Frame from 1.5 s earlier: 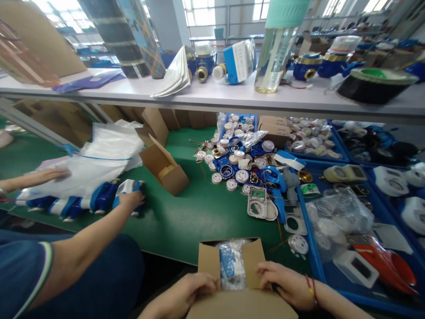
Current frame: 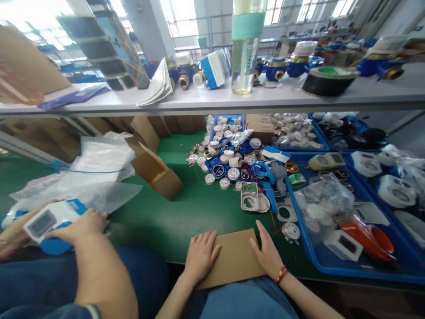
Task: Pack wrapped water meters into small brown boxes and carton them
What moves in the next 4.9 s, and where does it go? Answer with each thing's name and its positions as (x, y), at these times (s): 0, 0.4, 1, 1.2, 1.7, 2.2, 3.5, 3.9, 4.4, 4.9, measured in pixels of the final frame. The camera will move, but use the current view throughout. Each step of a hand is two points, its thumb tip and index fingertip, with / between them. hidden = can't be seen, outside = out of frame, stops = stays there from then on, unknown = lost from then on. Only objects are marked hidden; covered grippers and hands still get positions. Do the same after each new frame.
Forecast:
small brown cardboard box: (232, 258) (247, 256) (283, 267) (279, 259) (271, 236) (269, 232) stops
small brown cardboard box: (158, 173) (158, 173) (158, 173) (158, 173) (158, 173) (170, 183) (204, 241) (203, 239) (201, 226) (202, 227)
bubble-wrapped blue water meter: hidden hidden hidden hidden hidden (160, 181) (190, 229) (183, 222) hidden hidden
left hand: (218, 246)/(217, 232) (225, 239)/(227, 238) (270, 274)/(260, 246) (269, 279)/(259, 246) (211, 200)/(211, 194) (197, 176)/(193, 175) (192, 251)/(188, 256) (190, 239)/(197, 242) (185, 229)/(182, 214) (192, 222)/(196, 220)
right hand: (253, 241)/(258, 223) (275, 247)/(278, 242) (289, 229)/(288, 225) (281, 223)/(280, 220) (268, 228)/(270, 212) (190, 187)/(189, 178) (219, 228)/(216, 232) (226, 227)/(215, 230) (214, 211)/(212, 197) (209, 217)/(207, 208)

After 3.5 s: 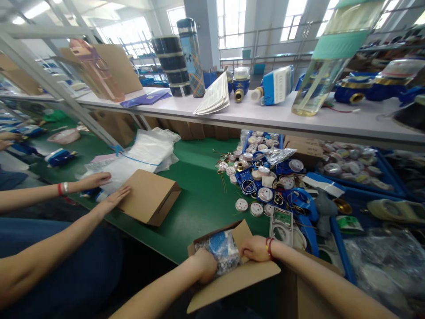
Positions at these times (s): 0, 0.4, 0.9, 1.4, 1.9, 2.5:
small brown cardboard box: (309, 291) (309, 291) (309, 291) (309, 291) (309, 291) (322, 314)
small brown cardboard box: (229, 264) (231, 264) (226, 245) (229, 247) (232, 254) (269, 283)
left hand: (216, 273)/(212, 276) (218, 260)/(224, 266) (211, 243)/(210, 225) (220, 239)/(223, 237) (221, 272)/(229, 236) (262, 288)/(260, 252)
right hand: (248, 256)/(243, 259) (259, 260)/(245, 259) (242, 232)/(243, 216) (240, 240)/(237, 229) (241, 237)/(235, 221) (331, 294)/(348, 287)

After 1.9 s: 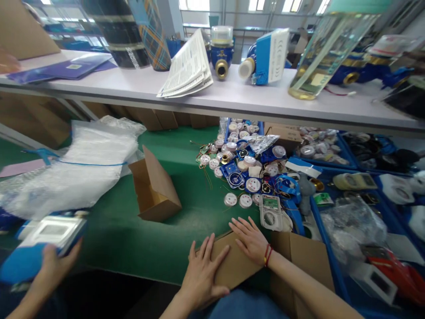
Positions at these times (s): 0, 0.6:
small brown cardboard box: (302, 270) (313, 289)
small brown cardboard box: (231, 261) (270, 278)
left hand: (221, 283)/(224, 243) (263, 284)/(258, 249)
right hand: (237, 239)/(229, 224) (318, 268)/(329, 257)

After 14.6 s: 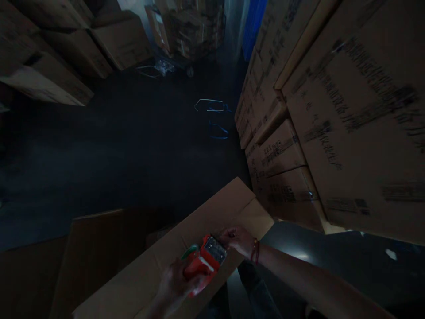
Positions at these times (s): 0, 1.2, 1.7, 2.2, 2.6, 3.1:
orange tape dispenser: (205, 261) (234, 221) (195, 276) outside outside outside
large brown shipping carton: (183, 261) (208, 234) (202, 247) (194, 263) stops
left hand: (200, 273)/(197, 269) (236, 214)/(224, 227) (196, 277)/(182, 285) outside outside outside
right hand: (217, 238)/(220, 246) (253, 192)/(252, 192) unknown

